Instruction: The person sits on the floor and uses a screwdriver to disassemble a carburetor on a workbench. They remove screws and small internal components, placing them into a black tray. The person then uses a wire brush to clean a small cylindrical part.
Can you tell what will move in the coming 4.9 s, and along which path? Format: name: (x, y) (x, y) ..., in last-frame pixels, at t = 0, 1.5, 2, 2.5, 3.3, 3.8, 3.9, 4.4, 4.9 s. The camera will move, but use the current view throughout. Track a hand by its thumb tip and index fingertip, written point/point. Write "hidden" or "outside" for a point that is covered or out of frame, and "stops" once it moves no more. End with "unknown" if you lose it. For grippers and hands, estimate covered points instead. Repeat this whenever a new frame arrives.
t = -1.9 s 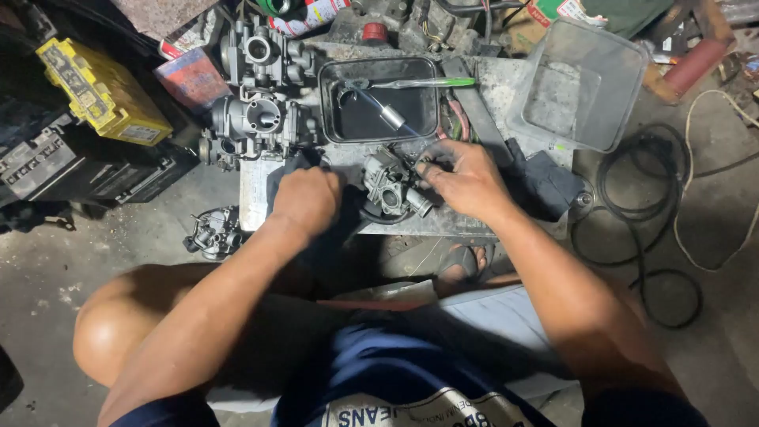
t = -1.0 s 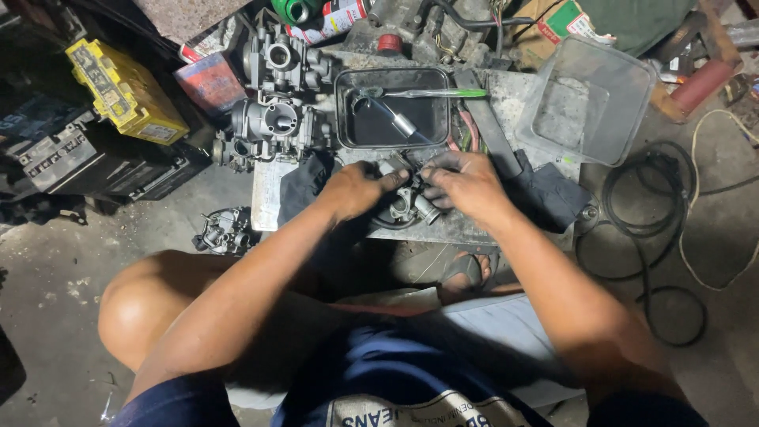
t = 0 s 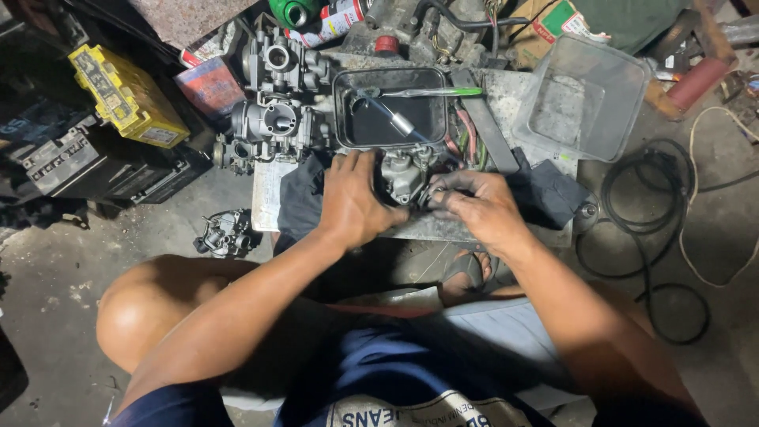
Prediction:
red and black screwdriver: hidden hidden hidden hidden hidden hidden hidden (464, 197) (487, 163)
left hand: (406, 217)/(376, 158) (406, 208)/(377, 163) (408, 214)/(380, 153) (406, 218)/(391, 160) (406, 216)/(388, 163) (402, 219)/(387, 167) (402, 218)/(386, 168) (402, 217)/(393, 162) (405, 214)/(392, 166)
right hand: (438, 196)/(436, 188) (427, 212)/(427, 197) (425, 216)/(428, 199) (430, 217)/(430, 204) (430, 212)/(434, 202) (436, 213)/(438, 201) (454, 189)/(452, 181) (471, 220)/(478, 199) (483, 200)/(493, 183)

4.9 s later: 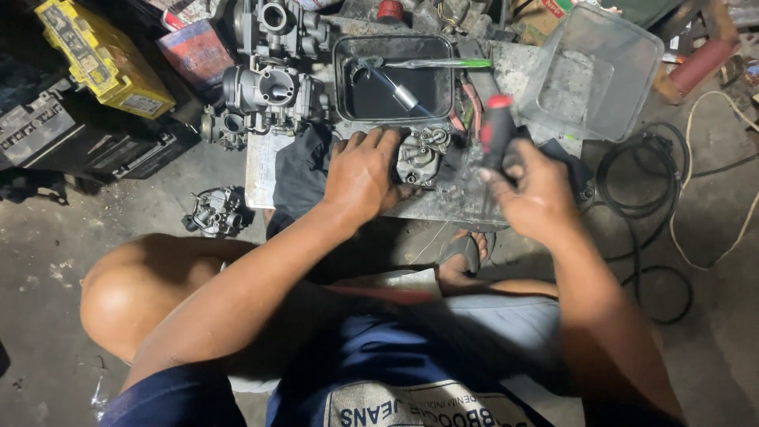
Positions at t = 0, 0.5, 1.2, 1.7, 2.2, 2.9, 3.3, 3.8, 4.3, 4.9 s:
red and black screwdriver: (495, 140) (518, 132) (503, 148) (482, 182) (479, 159) (487, 167) (489, 179) (496, 181) (490, 178) (481, 174)
left hand: (407, 192)/(395, 141) (406, 194)/(393, 140) (403, 194)/(394, 140) (405, 194)/(393, 140) (402, 191)/(393, 134) (395, 189)/(392, 137) (394, 189)/(394, 140) (385, 182)/(395, 138) (384, 185)/(376, 159) (376, 185)/(372, 163)
right hand: (490, 178)/(500, 161) (480, 164)/(491, 142) (460, 177)/(481, 152) (449, 189)/(513, 145) (460, 166)/(502, 133) (469, 174)/(471, 123) (441, 181)/(493, 148) (480, 192)/(481, 140) (453, 190)/(483, 148) (454, 187)/(485, 141)

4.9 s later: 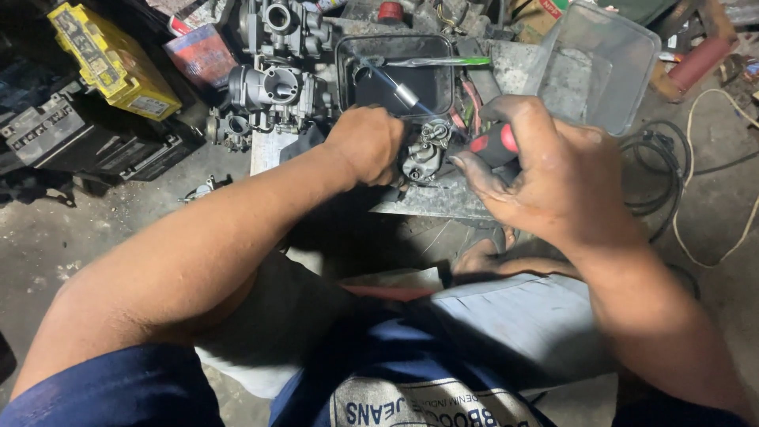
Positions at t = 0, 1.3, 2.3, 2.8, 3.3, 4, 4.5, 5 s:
red and black screwdriver: (491, 145) (484, 152) (498, 143) (505, 141) (498, 151) (497, 147) (489, 154) (480, 158)
left hand: (382, 173)/(378, 150) (387, 175)/(378, 150) (381, 176)/(390, 128) (384, 181)/(393, 129) (389, 182)/(386, 139) (394, 182)/(388, 134) (392, 183)/(386, 135) (392, 182)/(386, 140)
right hand: (463, 161)/(496, 109) (466, 171)/(477, 118) (483, 178)/(509, 98) (495, 164)/(526, 96) (478, 177)/(516, 113) (463, 172)/(495, 103) (472, 178)/(485, 98) (490, 190)/(476, 129)

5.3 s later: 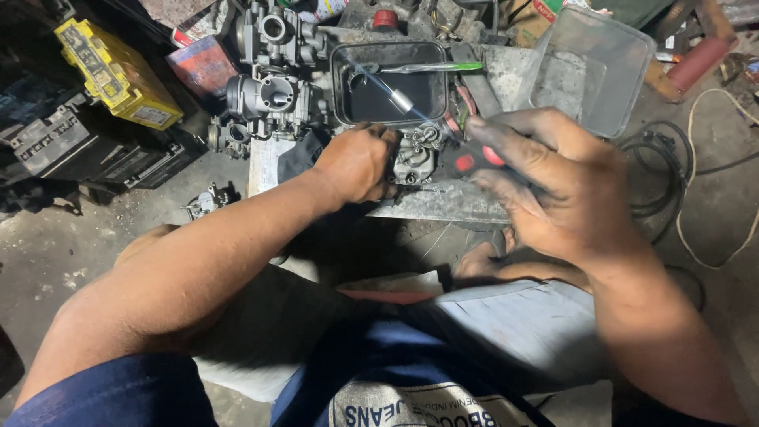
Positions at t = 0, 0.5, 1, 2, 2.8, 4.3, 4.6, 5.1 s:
small silver carburetor: (414, 158) (417, 156) (417, 157) (419, 155) (421, 158) (422, 155) (426, 150) (429, 149)
red and black screwdriver: (474, 160) (481, 156) (487, 154) (493, 151) (455, 167) (413, 214) (404, 221) (401, 223)
left hand: (388, 187)/(381, 147) (389, 186)/(383, 143) (391, 185)/(382, 144) (390, 184)/(385, 142) (398, 184)/(388, 149) (395, 192)/(396, 138) stops
right hand: (478, 180)/(471, 128) (493, 172)/(487, 132) (496, 173)/(492, 119) (484, 174)/(499, 127) (428, 187)/(452, 173) (407, 188)/(406, 178) stops

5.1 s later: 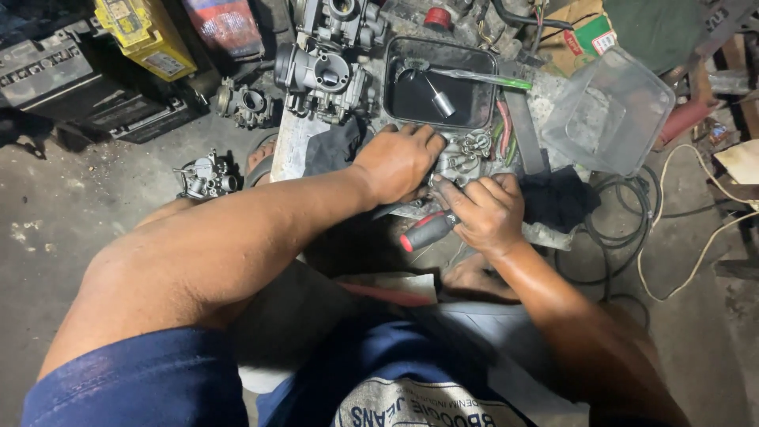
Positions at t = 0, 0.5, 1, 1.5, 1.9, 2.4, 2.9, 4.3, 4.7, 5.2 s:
small silver carburetor: (460, 159) (459, 157) (458, 161) (455, 164) (453, 164) (445, 165) (444, 167) (444, 160) stops
red and black screwdriver: (431, 229) (433, 228) (446, 234) (431, 233) (525, 172) (543, 117) (528, 127) (512, 153) (509, 163) (504, 183)
right hand: (442, 194)/(438, 183) (455, 199)/(445, 185) (464, 198)/(449, 179) (461, 225)/(440, 195) (502, 190)/(487, 162) (503, 157)/(497, 137) (489, 166)/(481, 148) (472, 164)/(566, 135) (502, 187)/(516, 143) (484, 201)/(508, 159)

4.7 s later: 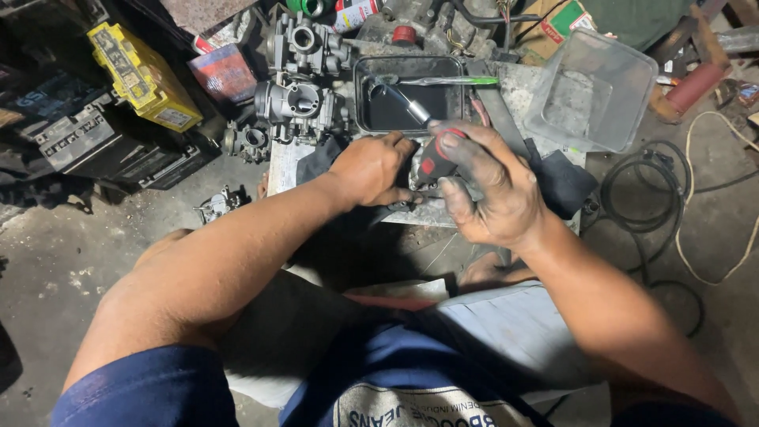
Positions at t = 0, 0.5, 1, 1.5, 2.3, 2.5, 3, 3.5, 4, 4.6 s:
red and black screwdriver: (438, 157) (438, 175) (444, 177) (450, 170) (452, 184) stops
right hand: (440, 180)/(436, 137) (426, 195)/(432, 153) (427, 194)/(434, 149) (442, 185)/(445, 137) (434, 202)/(436, 155) (436, 202)/(437, 153) (429, 202)/(436, 154) (445, 198)/(440, 146) (432, 198)/(432, 151) (435, 200)/(438, 151)

